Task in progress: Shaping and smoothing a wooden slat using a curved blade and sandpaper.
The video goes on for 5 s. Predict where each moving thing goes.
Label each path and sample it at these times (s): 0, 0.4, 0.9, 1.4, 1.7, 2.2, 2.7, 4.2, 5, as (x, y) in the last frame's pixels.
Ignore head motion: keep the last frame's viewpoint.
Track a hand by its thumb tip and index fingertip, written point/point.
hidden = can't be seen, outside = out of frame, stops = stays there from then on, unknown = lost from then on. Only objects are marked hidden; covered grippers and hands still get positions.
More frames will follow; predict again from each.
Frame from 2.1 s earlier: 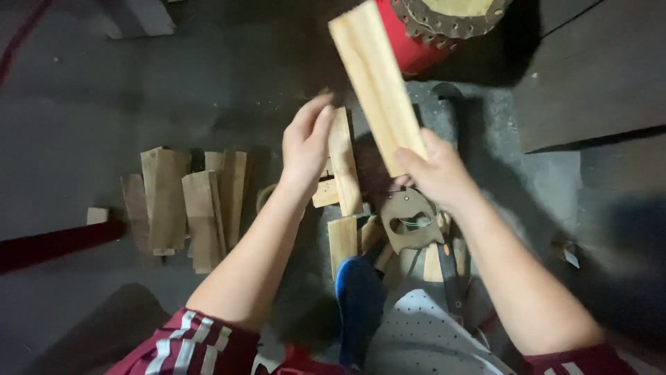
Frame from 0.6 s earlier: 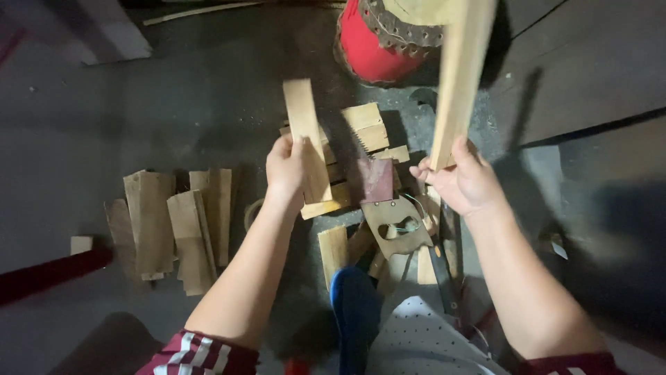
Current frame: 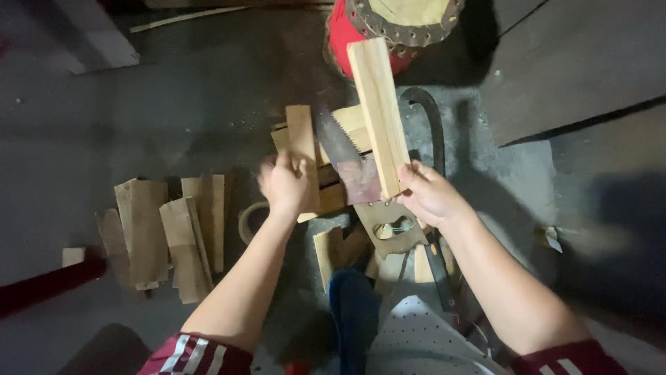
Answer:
wide pale wooden slat: (381, 118) (320, 139) (314, 130) (318, 103) (295, 91) (304, 123) (322, 134) (326, 183) (328, 174)
narrow wooden slat: (303, 156) (298, 123) stops
curved sickle blade with wooden handle: (438, 167) (438, 167) (448, 173) (401, 177) (337, 210) (354, 168) (312, 239) (379, 143) (369, 151)
left hand: (305, 162)/(294, 157) (323, 141)/(323, 133) (315, 125)/(320, 123) (311, 111)/(316, 95) (296, 103)/(303, 100) (297, 116)/(311, 117) (311, 123)/(322, 126) (317, 163)/(331, 156) (320, 157)/(335, 137)
right hand: (398, 162)/(398, 171) (413, 159)/(396, 164) (439, 200)/(453, 196) (428, 214)/(404, 232) (356, 236)/(350, 244) (374, 178)/(377, 200) (366, 241)/(383, 259) (393, 166)/(414, 201) (384, 171)/(412, 197)

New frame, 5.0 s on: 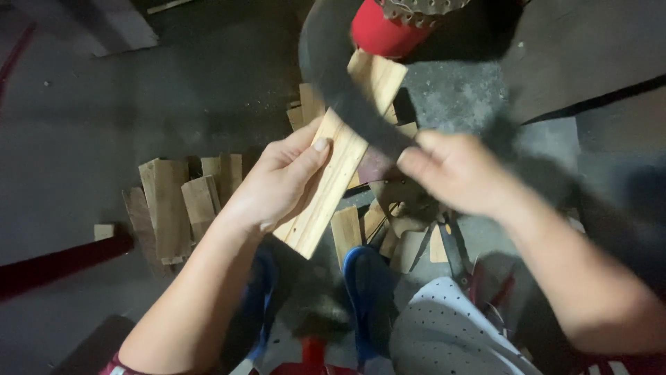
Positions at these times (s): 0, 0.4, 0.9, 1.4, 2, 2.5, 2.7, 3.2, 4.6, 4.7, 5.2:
wide pale wooden slat: (338, 156) (344, 141) (335, 156) (344, 146) (349, 145) (350, 107) (352, 109) (350, 112) (346, 167) (334, 150) (363, 136)
curved sickle blade with wooden handle: (375, 127) (349, 161) (370, 117) (331, 185) (399, 98) (328, 219) (327, 220) (328, 220) (422, 93) (448, 98) (328, 237)
left hand: (329, 138)/(345, 117) (325, 137)/(336, 127) (322, 141)/(339, 128) (338, 143)/(352, 146) (342, 129)/(356, 139) (335, 89)/(346, 93) (334, 100)/(344, 101) (332, 100)/(347, 110) (339, 151)/(349, 169) (322, 137)/(339, 163) (348, 112)/(362, 154)
right hand: (398, 152)/(428, 180) (376, 187)/(406, 202) (391, 145)/(414, 170) (361, 196)/(400, 211) (417, 116)/(437, 155) (365, 231)/(400, 248) (360, 228)/(398, 240) (362, 230)/(399, 249) (445, 110)/(452, 150) (462, 116)/(460, 154) (360, 236)/(390, 259)

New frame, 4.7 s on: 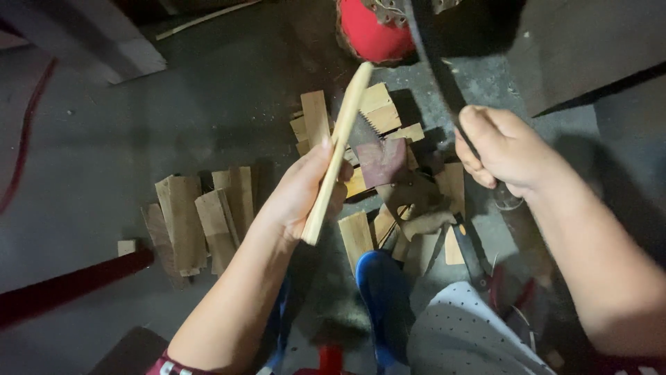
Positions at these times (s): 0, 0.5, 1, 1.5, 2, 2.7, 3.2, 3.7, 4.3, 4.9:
wide pale wooden slat: (337, 153) (365, 137) (375, 146) (369, 162) (364, 164) (379, 154) (378, 162) (354, 164) (347, 141) (382, 134)
curved sickle blade with wooden handle: (450, 92) (335, 239) (339, 223) (345, 206) (343, 213) (335, 232) (337, 220) (455, 117) (441, 128) (343, 240)
left hand: (324, 141)/(343, 165) (348, 114)/(365, 155) (367, 146)/(367, 162) (357, 165)/(369, 168) (354, 171)/(361, 181) (369, 153)/(371, 176) (368, 154)/(374, 180) (332, 150)/(376, 163) (338, 153)/(336, 132) (371, 138)/(371, 113)
right hand: (466, 109)/(467, 148) (366, 237)/(400, 258) (368, 230)/(404, 247) (376, 220)/(408, 240) (372, 228)/(401, 244) (371, 231)/(409, 245) (369, 226)/(397, 244) (469, 119)/(468, 183) (462, 137)/(465, 200) (375, 239)/(413, 257)

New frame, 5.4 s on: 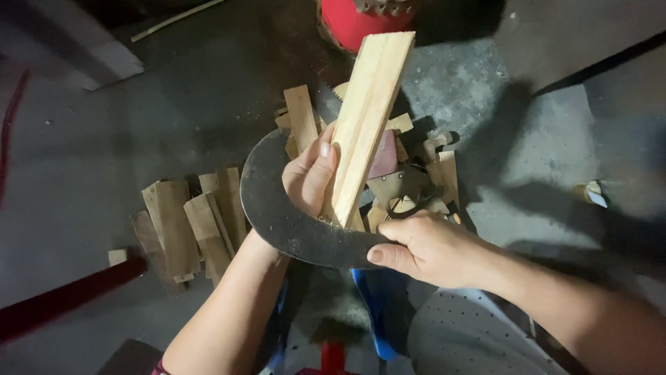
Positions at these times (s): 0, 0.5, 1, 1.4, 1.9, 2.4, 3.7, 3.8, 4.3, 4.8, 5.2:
wide pale wooden slat: (363, 129) (361, 176) (360, 172) (363, 136) (369, 162) (371, 167) (344, 102) (348, 102) (371, 138) (364, 135) (377, 134)
curved sickle blade with wooden handle: (333, 246) (401, 125) (402, 111) (337, 211) (382, 141) (394, 133) (341, 222) (342, 221) (360, 180) (354, 185) (379, 190)
left hand: (331, 141)/(341, 115) (336, 177)/(349, 158) (329, 177)/(339, 149) (341, 160)/(339, 120) (341, 176)/(345, 137) (342, 185)/(349, 147) (321, 128)/(331, 100) (326, 129)/(339, 100) (338, 168)/(354, 169) (335, 158)/(346, 135) (354, 153)/(372, 172)
right hand: (365, 246)/(409, 262) (430, 144)/(443, 176) (430, 128)/(441, 164) (371, 215)/(412, 229) (417, 164)/(430, 194) (428, 157)/(432, 181) (376, 224)/(415, 246) (377, 221)/(415, 248) (395, 187)/(421, 214) (390, 204)/(422, 223) (413, 210)/(437, 234)

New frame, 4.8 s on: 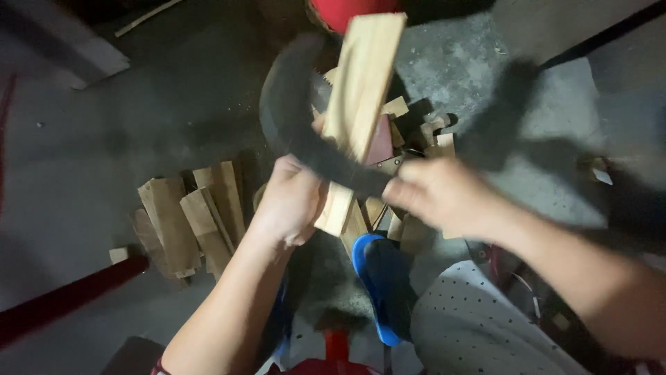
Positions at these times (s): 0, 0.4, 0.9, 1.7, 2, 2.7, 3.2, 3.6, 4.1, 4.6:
wide pale wooden slat: (357, 122) (371, 119) (383, 122) (371, 117) (369, 149) (365, 139) (367, 132) (362, 136) (355, 140) (349, 140)
curved sickle blade with wooden handle: (350, 174) (375, 178) (336, 224) (339, 213) (413, 95) (345, 190) (339, 202) (358, 165) (329, 209) (329, 202)
left hand: (328, 147)/(338, 123) (347, 141)/(367, 159) (353, 121)/(359, 177) (351, 135)/(358, 168) (350, 145)/(360, 190) (350, 175)/(347, 203) (347, 171)/(372, 167) (345, 159)/(336, 193) (336, 155)/(338, 178) (338, 155)/(330, 183)
right hand: (387, 191)/(421, 210) (410, 197)/(436, 221) (369, 217)/(405, 241) (373, 207)/(403, 242) (446, 113)/(441, 152) (381, 199)/(409, 221) (376, 202)/(406, 234) (396, 184)/(397, 203) (365, 201)/(406, 221) (365, 200)/(390, 227)

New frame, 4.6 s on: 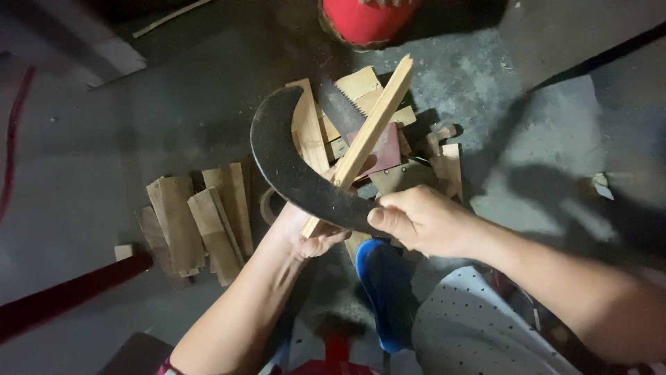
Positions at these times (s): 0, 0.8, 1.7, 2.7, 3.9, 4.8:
wide pale wooden slat: (360, 146) (366, 158) (331, 141) (339, 132) (360, 125) (394, 114)
curved sickle blade with wooden handle: (336, 206) (351, 184) (437, 171) (472, 143) (380, 156) (387, 169)
left hand: (348, 160)/(339, 187) (340, 187)/(332, 208) (301, 153)/(341, 149) (308, 141)/(343, 145) (307, 131)/(325, 147) (343, 135)/(359, 143)
right hand: (371, 205)/(395, 234) (385, 178)/(410, 203) (447, 192)/(448, 200) (465, 124)/(450, 147) (386, 165)/(371, 180) (389, 173)/(375, 192)

